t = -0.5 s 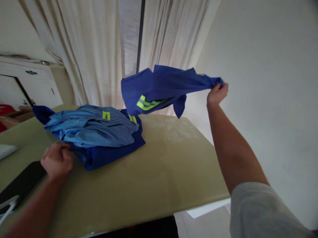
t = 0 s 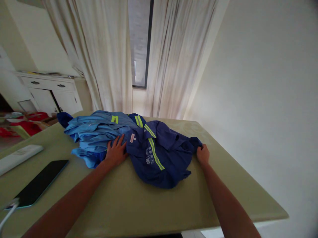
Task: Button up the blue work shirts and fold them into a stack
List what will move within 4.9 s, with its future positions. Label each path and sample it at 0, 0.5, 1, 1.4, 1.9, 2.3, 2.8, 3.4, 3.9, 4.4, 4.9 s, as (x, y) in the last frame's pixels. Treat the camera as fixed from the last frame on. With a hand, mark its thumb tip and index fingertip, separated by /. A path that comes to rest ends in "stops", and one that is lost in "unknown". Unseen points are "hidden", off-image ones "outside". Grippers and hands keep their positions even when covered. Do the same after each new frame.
royal blue work shirt with reflective stripes: (64, 119) (57, 111) (53, 111) stops
light blue work shirt: (88, 156) (74, 146) (65, 146) stops
royal blue work shirt with reflective stripes: (135, 122) (124, 121) (100, 147) stops
light blue work shirt: (98, 130) (86, 124) stops
navy work shirt with yellow chest stripe: (161, 152) (162, 154) (164, 158) (164, 157) (161, 175) (157, 180) (152, 185) (153, 183) (157, 185) (157, 201) (149, 200)
left hand: (127, 150)/(129, 141) (110, 136)/(107, 132) (144, 166)/(145, 155) (136, 145)/(143, 140) (143, 163)/(142, 152) (137, 161)/(140, 159) (128, 155)/(121, 165) (131, 160)/(127, 162) (150, 186)/(151, 182) (161, 222)/(171, 218) (123, 157)/(119, 155)
right hand: (200, 147)/(199, 145) (199, 146)/(202, 144) (193, 151)/(192, 148) unknown

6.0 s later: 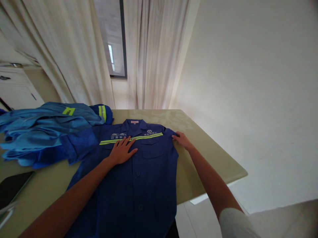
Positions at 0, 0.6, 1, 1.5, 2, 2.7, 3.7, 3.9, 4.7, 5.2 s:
navy work shirt with yellow chest stripe: (133, 171) (133, 170) (133, 170) (134, 171) (133, 172) (135, 160) (130, 160) (128, 159) (127, 154) (127, 152)
left hand: (136, 149)/(135, 140) (136, 147)/(135, 139) (137, 147)/(135, 139) (137, 147)/(135, 139) (137, 147)/(135, 139) (131, 131)/(131, 127) (154, 184)/(152, 171) (152, 179)/(152, 181) (120, 143)/(122, 143) (119, 141)/(120, 139)
right hand: (172, 135)/(174, 136) (159, 135)/(158, 132) (157, 130)/(160, 132) (150, 138)/(151, 135) unknown

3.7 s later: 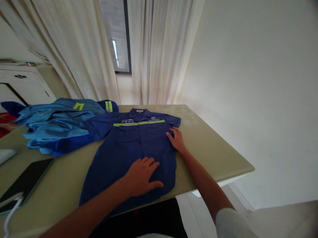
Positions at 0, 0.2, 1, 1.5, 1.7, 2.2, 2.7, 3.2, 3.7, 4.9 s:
navy work shirt with yellow chest stripe: (135, 152) (134, 151) (133, 147) (133, 145) (134, 146) (134, 150) (141, 155) (142, 166) (143, 159) (143, 162)
left hand: (158, 174)/(156, 163) (156, 170)/(157, 171) (126, 136)/(127, 137) (125, 134)/(126, 133) (126, 136)/(125, 134) (132, 145)/(133, 140) (111, 212)/(121, 195) (136, 161)/(137, 162) (142, 135)/(143, 133) (143, 138)/(145, 132)
right hand: (168, 132)/(170, 130) (177, 135)/(175, 133) (154, 156)/(158, 146) (143, 148)/(150, 148) (156, 140)/(156, 139) (184, 149)/(183, 139) (202, 183)/(192, 171) (160, 153)/(159, 152) (145, 137)/(145, 138) (147, 138)/(148, 138)

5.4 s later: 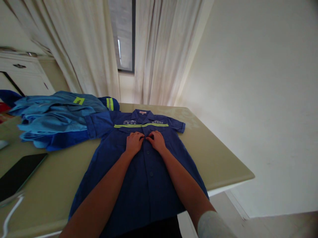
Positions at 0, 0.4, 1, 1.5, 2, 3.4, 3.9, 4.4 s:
navy work shirt with yellow chest stripe: (142, 162) (142, 162) (142, 162) (141, 154) (142, 156) (140, 155) stops
left hand: (143, 138)/(144, 137) (143, 138)/(145, 138) (143, 140)/(144, 137) (143, 135)/(143, 130) (146, 140)/(147, 143) (156, 154)/(149, 155) (154, 158)/(156, 155) (154, 158)/(158, 153)
right hand: (146, 138)/(149, 137) (147, 138)/(148, 136) (149, 137)/(148, 136) (148, 132)/(147, 131) (148, 146)/(148, 146) (153, 162)/(151, 164) (154, 158)/(157, 153) (148, 205)/(150, 173)

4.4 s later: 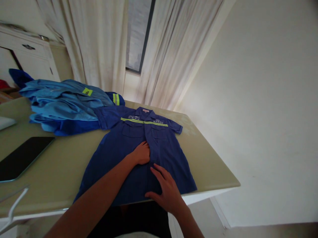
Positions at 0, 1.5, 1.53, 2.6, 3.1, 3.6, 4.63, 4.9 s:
navy work shirt with yellow chest stripe: (140, 152) (141, 158) stops
left hand: (153, 157)/(157, 152) (148, 143)/(151, 147) (146, 141)/(150, 143) (145, 137)/(146, 138) (144, 136)/(146, 134) (145, 139)/(146, 137) (145, 151)/(147, 150) (146, 155)/(148, 153)
right hand: (146, 198)/(150, 169) (152, 136)/(151, 134) (152, 136)/(151, 134) (148, 137)/(147, 137) (147, 138)/(146, 137) (147, 136)/(146, 137) (151, 149)/(152, 153) (152, 152)/(152, 154)

